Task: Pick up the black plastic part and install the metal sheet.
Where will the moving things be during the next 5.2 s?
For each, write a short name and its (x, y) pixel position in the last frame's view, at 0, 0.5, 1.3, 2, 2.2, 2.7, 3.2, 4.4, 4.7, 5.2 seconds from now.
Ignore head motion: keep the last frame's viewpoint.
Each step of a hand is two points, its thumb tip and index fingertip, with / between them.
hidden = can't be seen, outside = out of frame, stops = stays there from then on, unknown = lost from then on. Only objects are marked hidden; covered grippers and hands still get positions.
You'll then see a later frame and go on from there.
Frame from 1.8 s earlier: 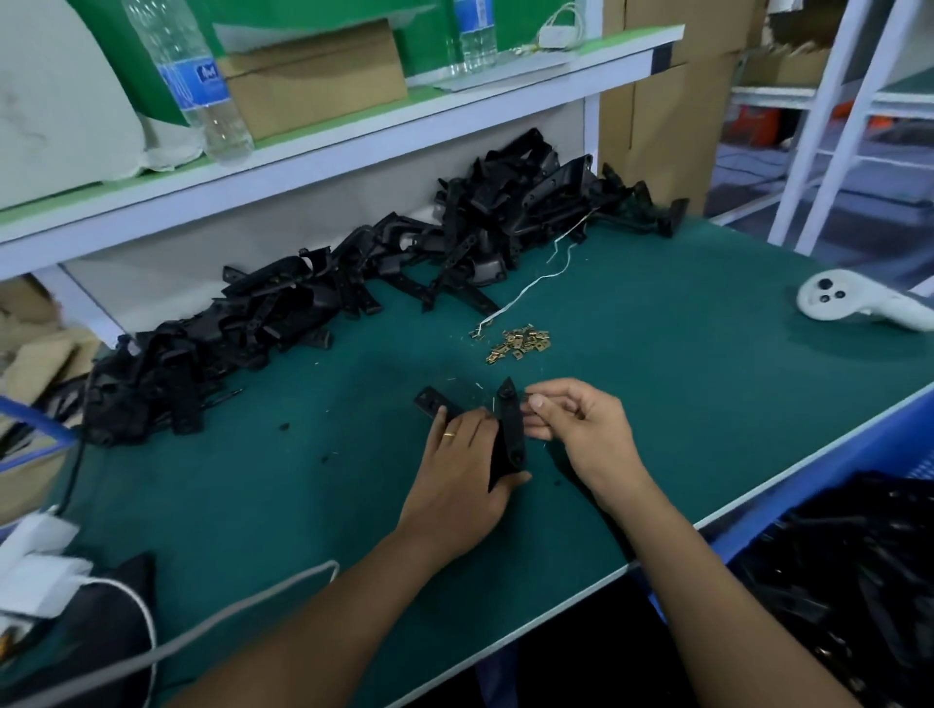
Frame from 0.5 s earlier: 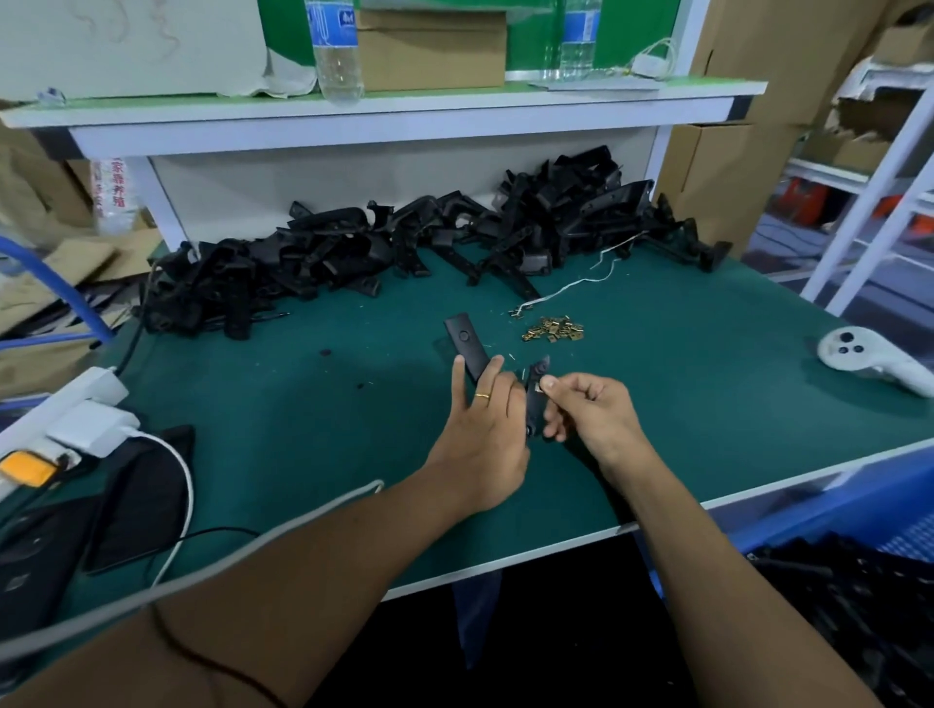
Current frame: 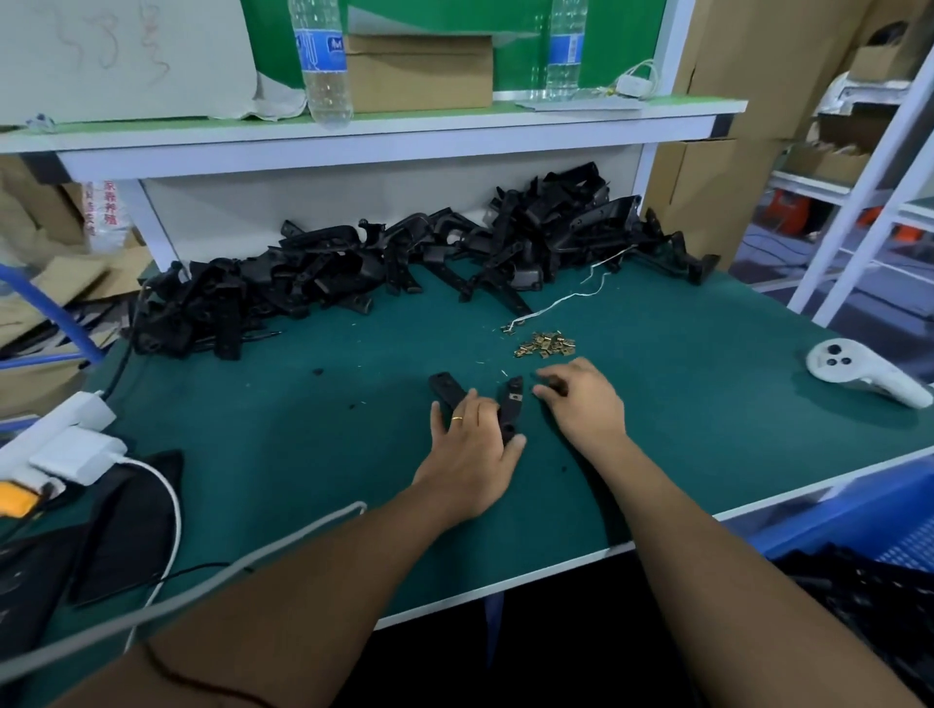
brass metal clip: hidden (549, 406) (523, 419) (525, 415) (524, 416) (525, 417) (521, 418) hidden hidden hidden
left hand: (517, 432)/(493, 402) (531, 437)/(492, 412) (521, 446)/(493, 404) (518, 448)/(493, 404) (517, 447)/(492, 406) (520, 447)/(492, 406) (515, 446)/(492, 407) (499, 414)/(491, 392) (498, 313)/(492, 302) (489, 263)/(475, 273)
right hand: (536, 386)/(534, 378) (552, 395)/(549, 395) (524, 417)/(521, 432) (530, 406)/(537, 437) (528, 404)/(534, 436) (529, 406)/(532, 433) (521, 408)/(531, 433) (738, 475)/(739, 469) (579, 401)/(587, 386) (583, 384)/(581, 376)

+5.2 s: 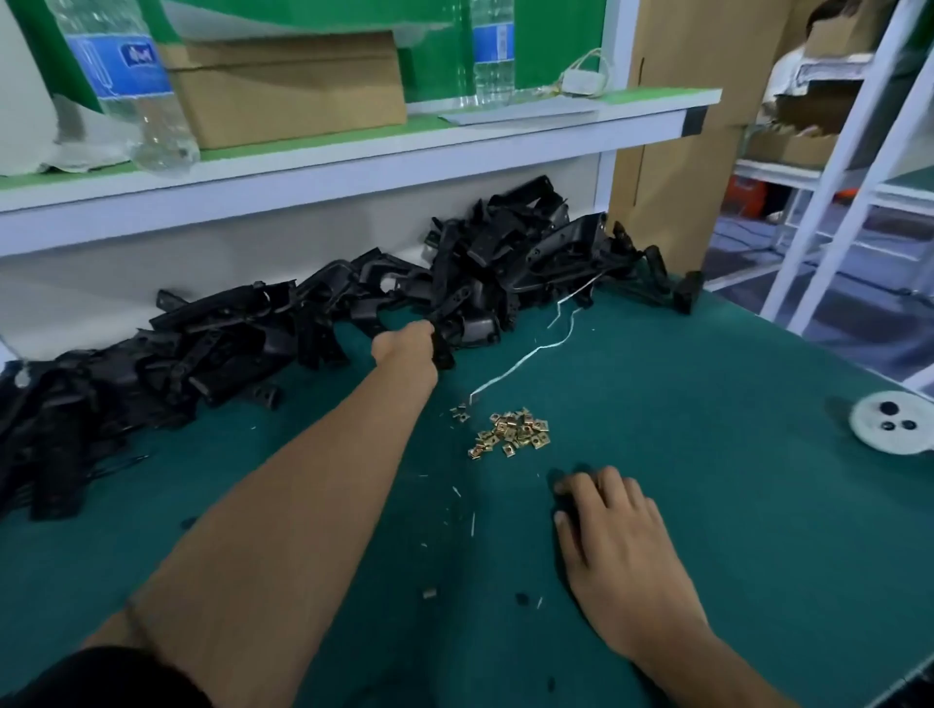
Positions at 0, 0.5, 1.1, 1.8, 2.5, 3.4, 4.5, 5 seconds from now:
black plastic part: (439, 347) (407, 548) (417, 544) (428, 549) (443, 570) (425, 540) (444, 556) hidden
brass metal clip: hidden hidden hidden (452, 522) (467, 531) (436, 506) (460, 530) hidden
brass metal clip: hidden hidden hidden hidden hidden (446, 560) (445, 586) hidden
left hand: (425, 325)/(411, 336) (407, 575)/(409, 529) (405, 550)/(396, 477) (411, 543)/(410, 475) (420, 562)/(428, 494) (403, 542)/(401, 478) (416, 558)/(421, 490) (420, 498)/(425, 457)
right hand: (565, 511)/(562, 496) (540, 443)/(539, 439) (540, 468)/(520, 445) (460, 528)/(464, 516) (475, 521)/(482, 504) (451, 564)/(448, 554) (459, 575)/(448, 584) unknown

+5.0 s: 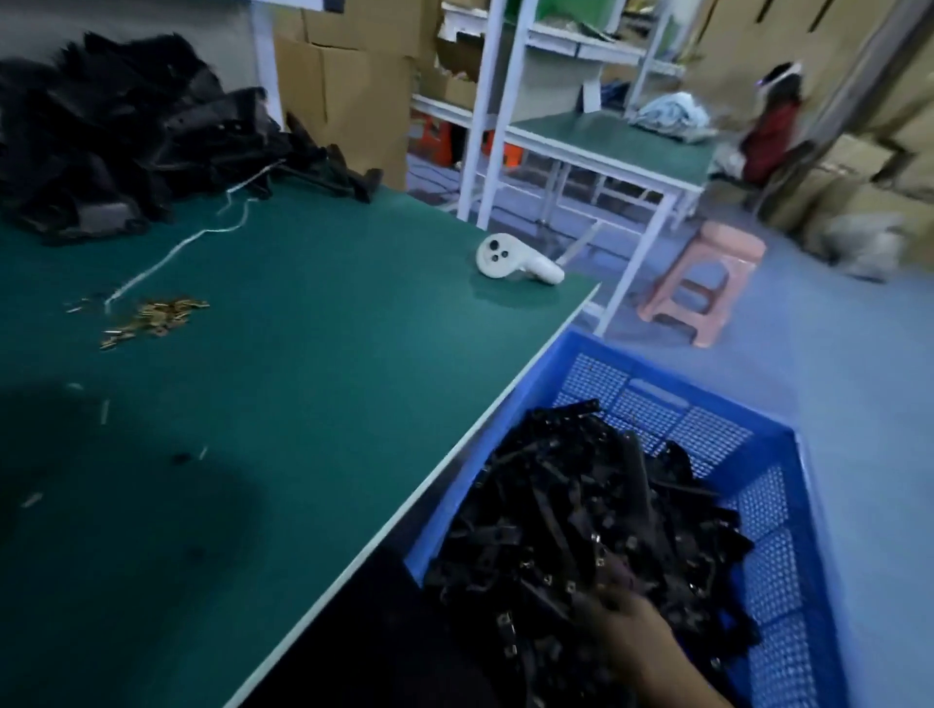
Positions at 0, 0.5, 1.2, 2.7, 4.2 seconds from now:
black plastic part: (102, 219) (102, 219) (102, 219) (99, 218) outside
pile of brass clips: (153, 318) (153, 318) (140, 327) (162, 341) (162, 341)
white string: (209, 231) (209, 231) (209, 231) (261, 193) (249, 214)
left hand: (37, 428)/(32, 374) outside outside (70, 229)/(79, 210) outside

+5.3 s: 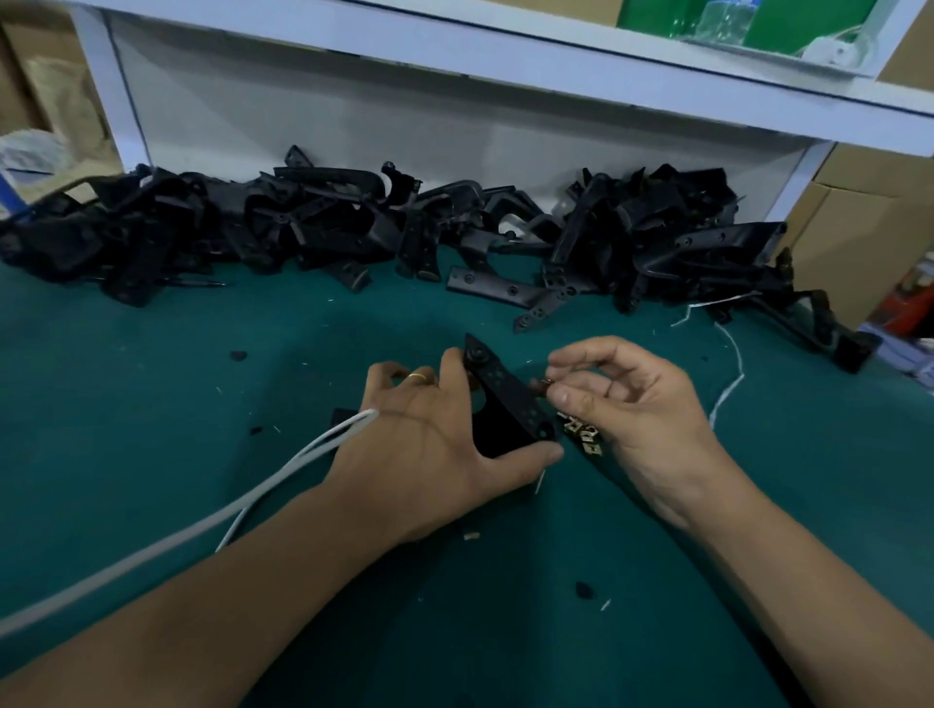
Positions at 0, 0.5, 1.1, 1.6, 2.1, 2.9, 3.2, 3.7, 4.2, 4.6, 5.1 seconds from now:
black plastic part: (501, 404) (506, 412) (502, 410) (495, 402) (477, 392) (489, 390) (493, 402) (505, 407) (508, 408) stops
brass metal clip: (543, 385) (542, 402) (548, 416) (534, 405) (504, 399) (519, 397) (524, 423) (533, 434) stops
brass metal clip: hidden hidden hidden hidden hidden (571, 411) (559, 371) (535, 373) (533, 377) (528, 387) (520, 387)
left hand: (554, 460)/(454, 362) (559, 467)/(470, 386) (558, 463)/(478, 411) (548, 446)/(446, 378) (526, 422)/(433, 383) (541, 424)/(457, 414) (541, 429)/(462, 433) (544, 436)/(473, 426) (546, 440)/(474, 423) (547, 442)/(479, 420) (546, 445)/(473, 425)
right hand: (553, 398)/(555, 360) (557, 421)/(558, 389) (565, 427)/(560, 400) (550, 408)/(542, 376) (537, 409)/(514, 339) (559, 420)/(566, 414) (563, 381)/(560, 372) (547, 376)/(540, 362) (543, 378)/(540, 357) (537, 380)/(538, 358) (531, 380)/(542, 363)

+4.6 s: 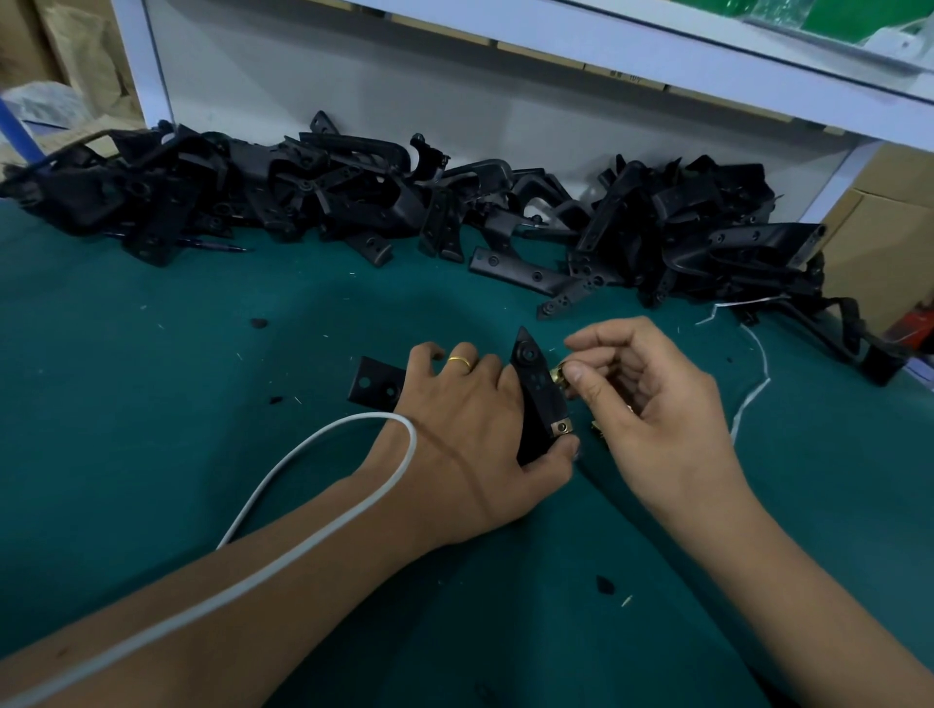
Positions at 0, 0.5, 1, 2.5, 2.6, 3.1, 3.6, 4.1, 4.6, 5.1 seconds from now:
black plastic part: (536, 279) (536, 279) (536, 279) (536, 279) (536, 279) (550, 277) (522, 330) (520, 333) stops
brass metal clip: (559, 375) (552, 374) (543, 364) hidden hidden hidden hidden hidden hidden hidden
brass metal clip: hidden hidden hidden hidden hidden hidden hidden hidden (590, 354) (568, 346)
left hand: (575, 433)/(502, 405) (573, 436)/(496, 411) (567, 426)/(489, 416) (533, 405)/(510, 395) (536, 404)/(509, 392) (525, 399)/(511, 404) (471, 376)/(486, 297) (447, 360)/(465, 289) (450, 354)/(466, 283) (456, 359)/(469, 300)
right hand: (569, 369)/(573, 346) (562, 368)/(578, 351) (602, 357)/(581, 347) outside outside (567, 271)/(590, 253) (558, 351)/(554, 355) (596, 413)/(592, 402) (585, 365)/(589, 355) (578, 356)/(564, 359)

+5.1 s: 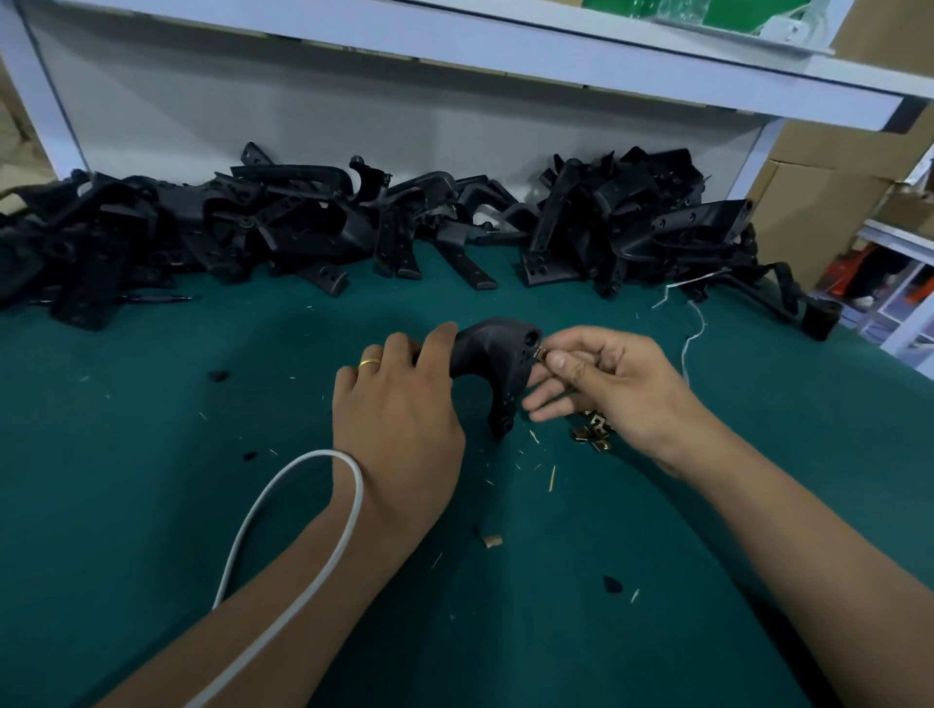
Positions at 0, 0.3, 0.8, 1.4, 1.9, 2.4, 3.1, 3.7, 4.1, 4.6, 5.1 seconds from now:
black plastic part: (492, 350) (492, 353) (486, 348) (489, 352) (490, 353) (489, 352) (472, 319) (473, 318) (473, 317) (478, 322) (485, 339)
brass metal clip: (540, 352) (540, 362) (519, 361) (524, 360) (525, 359) (525, 358) (509, 321) (511, 320) (511, 319) (515, 327) (522, 346)
brass metal clip: hidden hidden hidden hidden (573, 399) (557, 365) (520, 366) (524, 366) (524, 363) (522, 372) (521, 392)
left hand: (432, 381)/(436, 320) (432, 385)/(441, 320) (415, 384)/(433, 310) (426, 381)/(436, 311) (428, 381)/(436, 310) (428, 377)/(439, 310) (421, 358)/(416, 294) (427, 359)/(419, 295) (427, 358)/(419, 293) (431, 360)/(425, 294) (438, 361)/(438, 303)
right hand: (551, 360)/(537, 365) (552, 368)/(538, 374) (527, 362)/(525, 331) (593, 400)/(584, 386) (574, 409)/(586, 400) (558, 378)/(554, 361) (533, 373)/(521, 360) (533, 381)/(535, 365) (531, 375)/(537, 357) (530, 381)/(536, 365) (527, 397)/(538, 368)

